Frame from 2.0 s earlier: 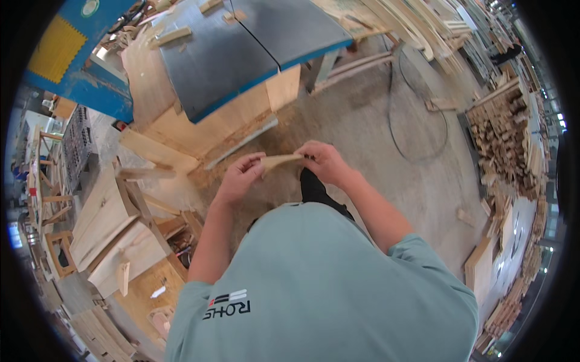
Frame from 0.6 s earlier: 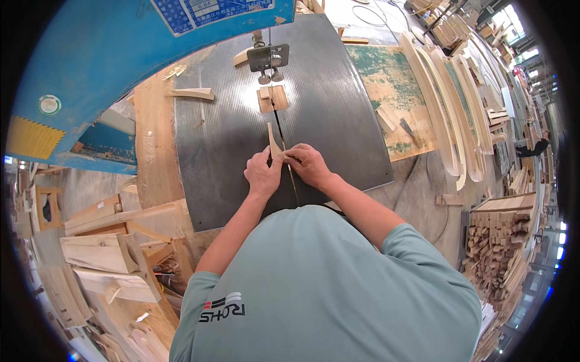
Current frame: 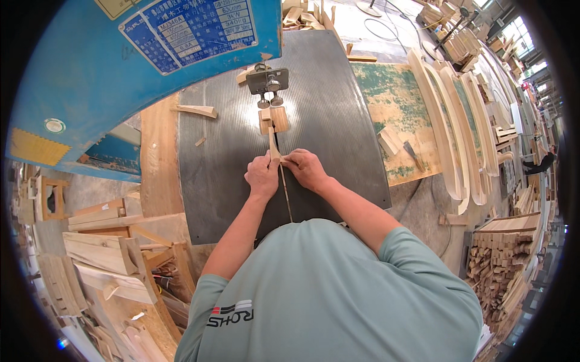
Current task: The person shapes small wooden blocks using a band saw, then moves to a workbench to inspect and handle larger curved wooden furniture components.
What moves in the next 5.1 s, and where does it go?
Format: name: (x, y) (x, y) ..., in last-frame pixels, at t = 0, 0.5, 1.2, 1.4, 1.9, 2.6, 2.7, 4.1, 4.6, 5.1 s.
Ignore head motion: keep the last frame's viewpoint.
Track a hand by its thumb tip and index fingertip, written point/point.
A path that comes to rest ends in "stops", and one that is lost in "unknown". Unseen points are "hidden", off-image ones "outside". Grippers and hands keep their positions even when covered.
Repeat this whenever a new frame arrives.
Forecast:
small curved wooden piece: (274, 148) (274, 142) (275, 141) (274, 140) (275, 138) (275, 137) (275, 136) (285, 154) (278, 141) (277, 140)
left hand: (277, 159)/(272, 153) (277, 153)/(273, 148) (278, 152)/(273, 147) (278, 150)/(272, 149) (279, 149)/(275, 145) (280, 148)/(275, 145) (280, 147)/(275, 143) (288, 176)/(282, 172) (277, 160)/(274, 156) (272, 158)/(271, 154)
right hand: (285, 162)/(285, 159) (285, 157)/(285, 153) (286, 155)/(285, 151) (286, 154)/(286, 152) (287, 152)/(287, 150) (289, 151)/(288, 148) (288, 149)/(288, 146) (289, 152)/(289, 150) (280, 142)/(281, 143) (284, 133)/(282, 131)

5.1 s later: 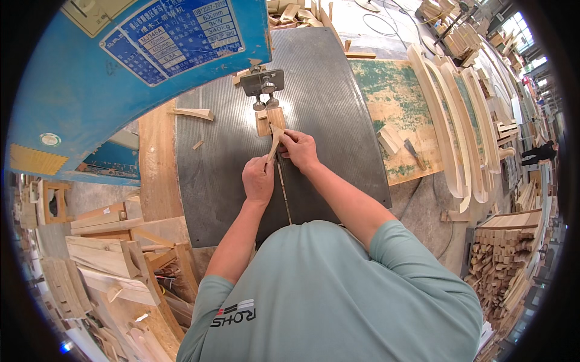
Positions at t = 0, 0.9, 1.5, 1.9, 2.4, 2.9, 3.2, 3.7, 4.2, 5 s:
left hand: (271, 160)/(269, 156) (267, 156)/(266, 153) (268, 156)/(267, 151) (268, 154)/(267, 150) (267, 153)/(266, 149) (270, 151)/(269, 149) (271, 151)/(268, 148) (272, 149)/(268, 148) (273, 146)/(269, 146) (260, 162)/(261, 159)
right hand: (282, 134)/(280, 132) (281, 129)/(281, 131) (281, 128)/(283, 129) (281, 127)/(282, 127) (280, 125)/(282, 125) (280, 122)/(282, 123) (280, 120)/(281, 121) (278, 119)/(280, 119) (278, 115)/(280, 117) (256, 170)/(258, 162)

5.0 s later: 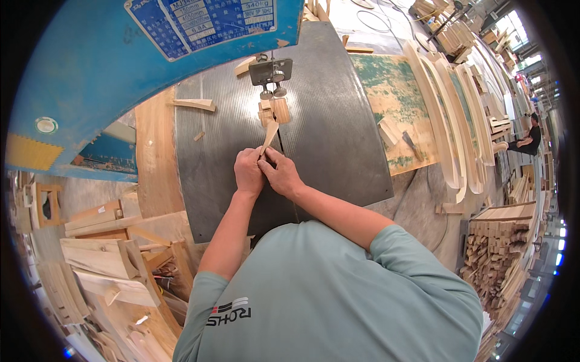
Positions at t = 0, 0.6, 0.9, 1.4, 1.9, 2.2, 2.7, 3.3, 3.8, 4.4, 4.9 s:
small curved wooden piece: (269, 136) (270, 127) (271, 126) (271, 128) (272, 126) (274, 124) (274, 121) (274, 118) stops
left hand: (264, 154)/(264, 151) (264, 146)/(265, 143) (265, 144)/(266, 142) (267, 147)/(267, 145) (268, 145)/(268, 144) (271, 144)/(270, 143) (274, 142)/(273, 140) (277, 138)/(275, 140) (278, 136)/(275, 138) stops
right hand: (260, 161)/(262, 154) (262, 152)/(261, 147) (263, 151)/(263, 148) (265, 155)/(266, 152) (267, 152)/(266, 147) (269, 154)/(265, 142) (272, 151)/(269, 142) (275, 148)/(272, 146) (277, 143)/(271, 135) (278, 142)/(273, 132) (277, 140)/(272, 128)

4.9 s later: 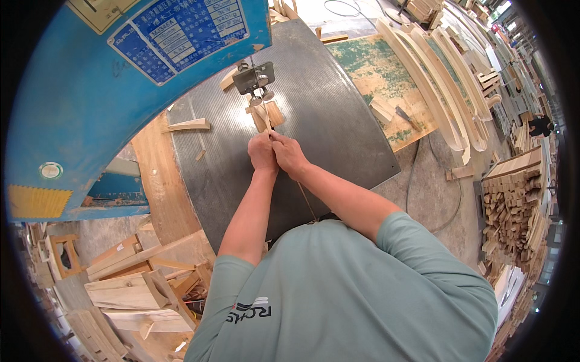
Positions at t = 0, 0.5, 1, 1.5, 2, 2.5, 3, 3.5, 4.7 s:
small curved wooden piece: (266, 119) (255, 143) (269, 190) (253, 199) (272, 218) (251, 319) (263, 360) outside outside
left hand: (272, 135)/(271, 139) (260, 158)/(259, 158) (254, 199)/(255, 193) (259, 205)/(249, 205) (274, 238)/(266, 234) (258, 328)/(248, 325) outside outside outside
right hand: (275, 142)/(268, 131) (266, 165)/(258, 160) (292, 179)/(285, 166) (283, 210)/(274, 208) (276, 216)/(265, 204) (254, 314)/(251, 310) (260, 354)/(259, 355) outside outside

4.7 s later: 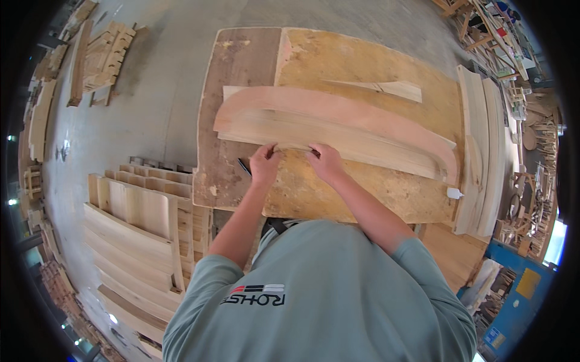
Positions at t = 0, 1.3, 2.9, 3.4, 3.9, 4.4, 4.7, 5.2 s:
small curved wooden piece: (293, 147) (385, 226) (448, 297) (448, 317) (450, 323) (457, 314) (459, 311) (460, 308)
left hand: (278, 153)/(275, 144) (373, 232)/(375, 218) (443, 298)/(449, 290) (450, 312)/(453, 309) (446, 323)/(442, 326) (453, 314)/(451, 318) (455, 309)/(453, 312) (459, 306)/(456, 308)
right hand: (306, 152)/(308, 145) (400, 233)/(398, 225) (450, 303)/(453, 297) (443, 325)/(445, 324) (445, 327)/(447, 327) (451, 317)/(453, 316) (454, 313)/(455, 313) (456, 310)/(456, 310)

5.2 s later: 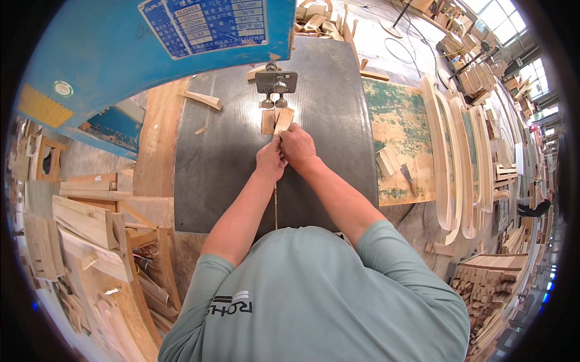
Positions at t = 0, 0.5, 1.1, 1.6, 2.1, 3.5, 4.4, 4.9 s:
small curved wooden piece: (284, 122) (284, 122) (283, 124) (280, 130) (282, 137) (287, 131) (282, 124) (282, 129)
left hand: (275, 135)/(284, 137) (276, 134)/(283, 137) (275, 137)/(285, 140) (273, 144)/(283, 146) (276, 151)/(286, 155) (285, 148)/(293, 149) (276, 136)/(285, 139) (276, 146)/(285, 149)
right hand: (283, 140)/(284, 139) (282, 140)/(284, 139) (282, 143)/(284, 143) (279, 148)/(282, 148) (281, 154)/(283, 153) (291, 151)/(289, 145) (281, 140)/(285, 140) (282, 150)/(283, 149)

